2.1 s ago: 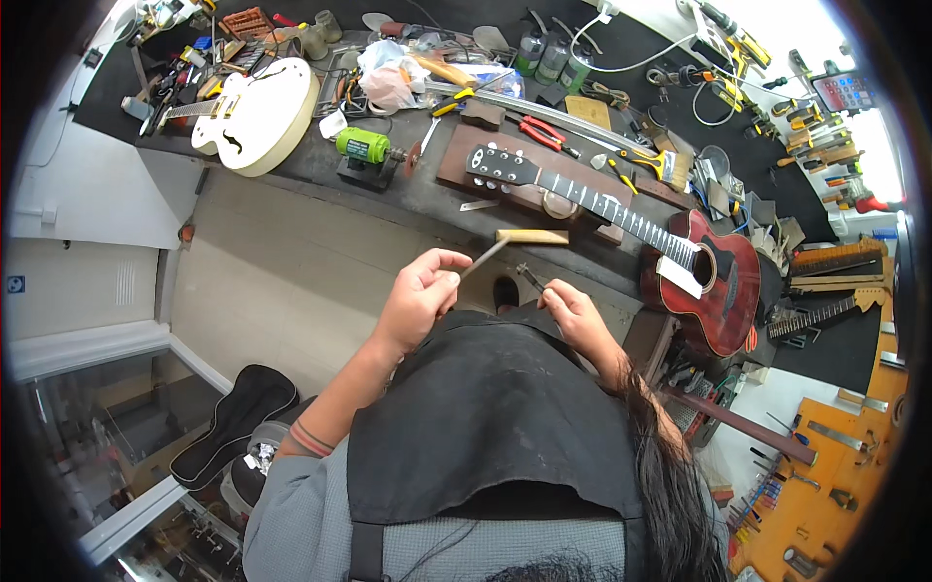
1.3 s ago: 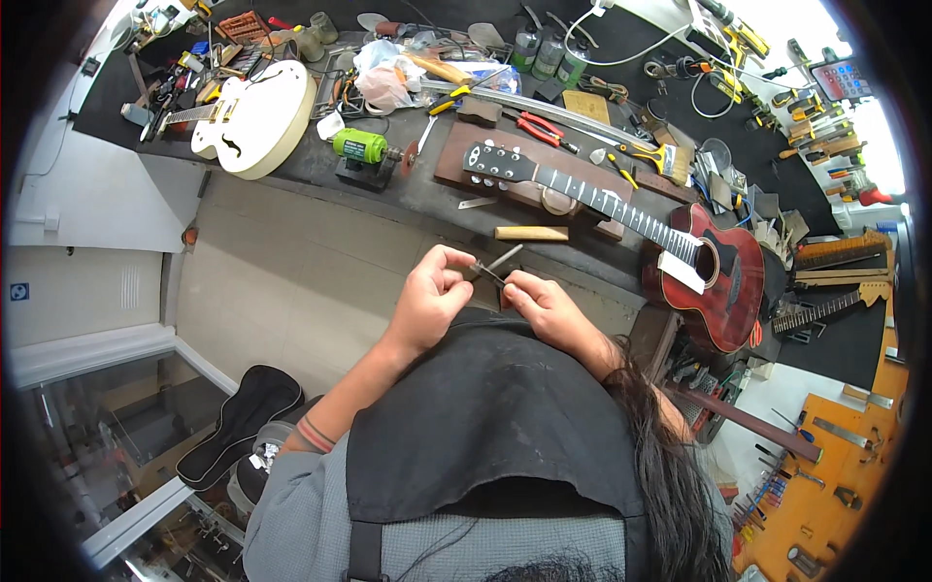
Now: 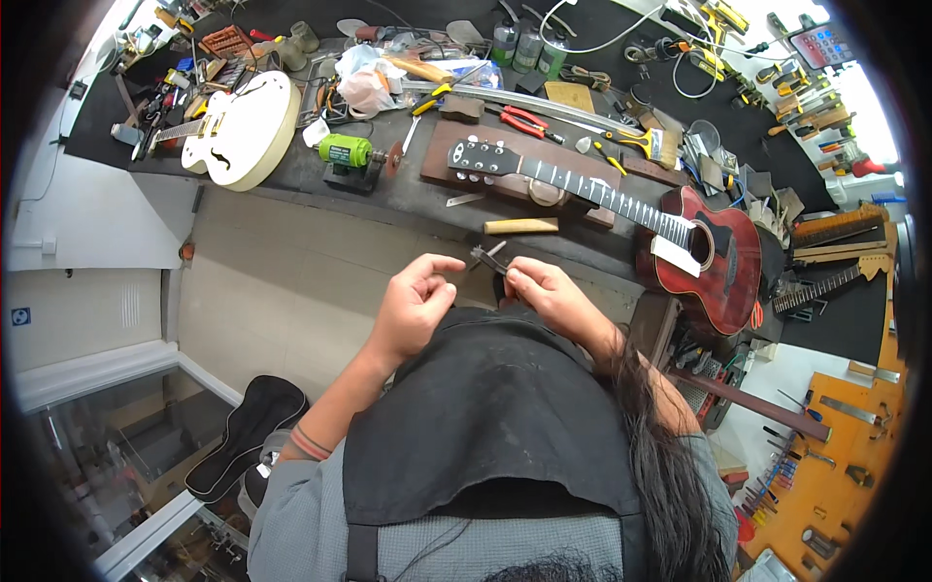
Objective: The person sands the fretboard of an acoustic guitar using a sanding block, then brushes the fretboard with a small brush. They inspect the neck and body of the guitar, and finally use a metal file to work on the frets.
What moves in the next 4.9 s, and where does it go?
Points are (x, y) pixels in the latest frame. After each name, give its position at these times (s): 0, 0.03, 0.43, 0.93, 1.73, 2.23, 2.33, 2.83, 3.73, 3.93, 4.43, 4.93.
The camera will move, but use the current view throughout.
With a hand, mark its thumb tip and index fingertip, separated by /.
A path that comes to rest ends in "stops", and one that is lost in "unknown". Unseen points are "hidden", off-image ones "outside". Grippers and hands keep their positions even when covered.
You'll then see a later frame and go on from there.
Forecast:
thin metal file with yellow-black handle: (478, 260) (470, 259) (470, 272) (471, 270) (469, 262) (471, 263) (475, 267) (467, 249) (437, 272) (433, 272) (439, 293) (426, 314)
small dark metal pliers: (492, 262) (495, 263) (503, 262) (503, 252) (519, 254) (527, 261) (527, 254) (512, 269) hidden hidden hidden hidden
paintbrush with yellow-black handle: (647, 143) (647, 143) (647, 143) (647, 143) (647, 143) (647, 143) (647, 143) (647, 143) (647, 143) (647, 143) (647, 144) (664, 134)
left hand: (446, 285)/(456, 266) (445, 284)/(455, 264) (448, 287)/(458, 274) (443, 288)/(456, 273) (442, 286)/(457, 271) (446, 286)/(460, 273) (446, 289)/(460, 276) (442, 274)/(454, 260) (427, 283)/(432, 279) (428, 288)/(429, 283) (436, 315)/(432, 307) (427, 329)/(423, 322)
right hand: (516, 278)/(516, 294) (517, 279)/(518, 295) (522, 274)/(522, 290) (522, 270)/(523, 288) (538, 264)/(538, 290) (543, 267)/(545, 291) (542, 264)/(544, 288) (530, 277)/(528, 292) (584, 251)/(582, 243) (586, 250)/(584, 243) (641, 148)/(638, 135) (659, 137)/(660, 127)

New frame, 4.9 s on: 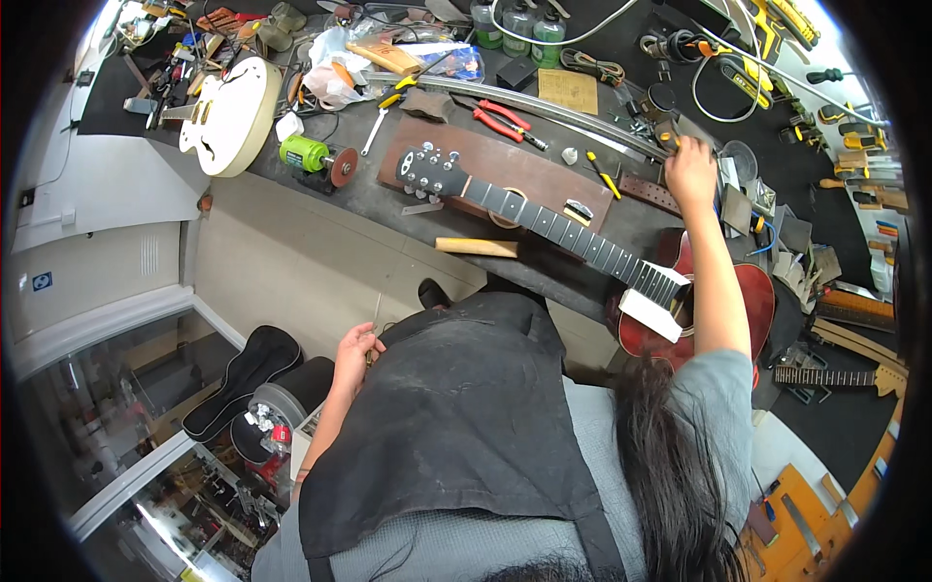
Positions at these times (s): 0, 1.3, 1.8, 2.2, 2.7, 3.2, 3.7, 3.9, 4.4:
thin metal file with yellow-black handle: (376, 317) (360, 254) (355, 246) (361, 233) (363, 216) (435, 249) (435, 229) (428, 216) (493, 219)
paintbrush with yellow-black handle: (681, 153) (427, 193) (624, 305) (506, 201) (656, 196) (642, 148) (646, 167) stops
left hand: (372, 334)/(374, 323) (347, 268)/(356, 260) (342, 257)/(352, 250) (346, 243)/(354, 241) (352, 229)/(357, 229) (420, 269)/(427, 265) (421, 245)/(441, 238) (418, 232)/(437, 224) (478, 240)/(478, 219)
right hand: (674, 154)/(678, 142) (434, 180)/(443, 174) (628, 287)/(635, 287) (500, 202)/(515, 201) (660, 184)/(681, 162) (641, 154)/(640, 128) (608, 205)/(600, 185) (566, 232)/(562, 213) (559, 257)/(547, 245)

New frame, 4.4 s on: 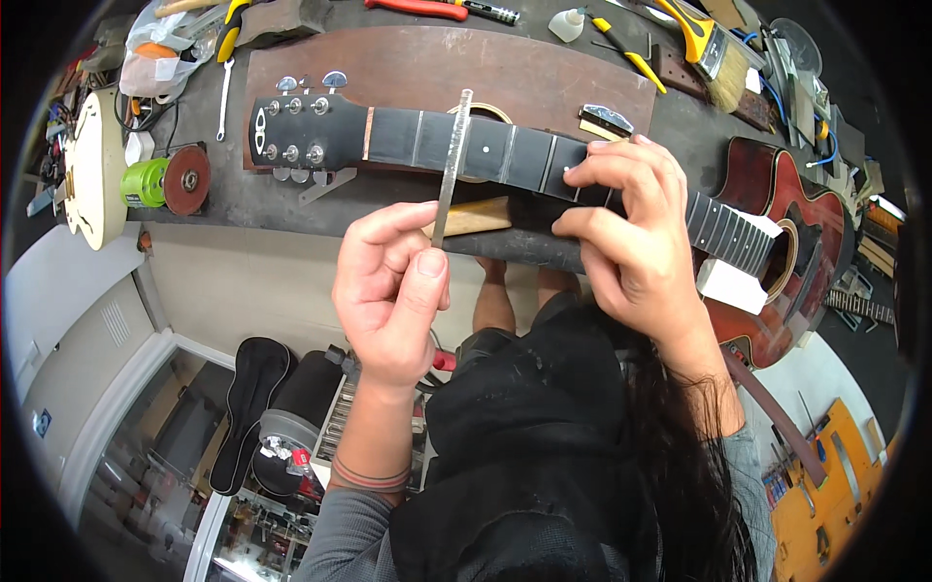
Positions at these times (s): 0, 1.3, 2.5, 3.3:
thin metal file with yellow-black handle: (447, 189) (533, 173) (534, 172) (541, 154)
left hand: (427, 250)/(415, 198) (516, 243)/(526, 202) (510, 251)/(527, 202) (520, 237)/(533, 184)
right hand: (598, 229)/(575, 214) (566, 204)/(580, 136) stops

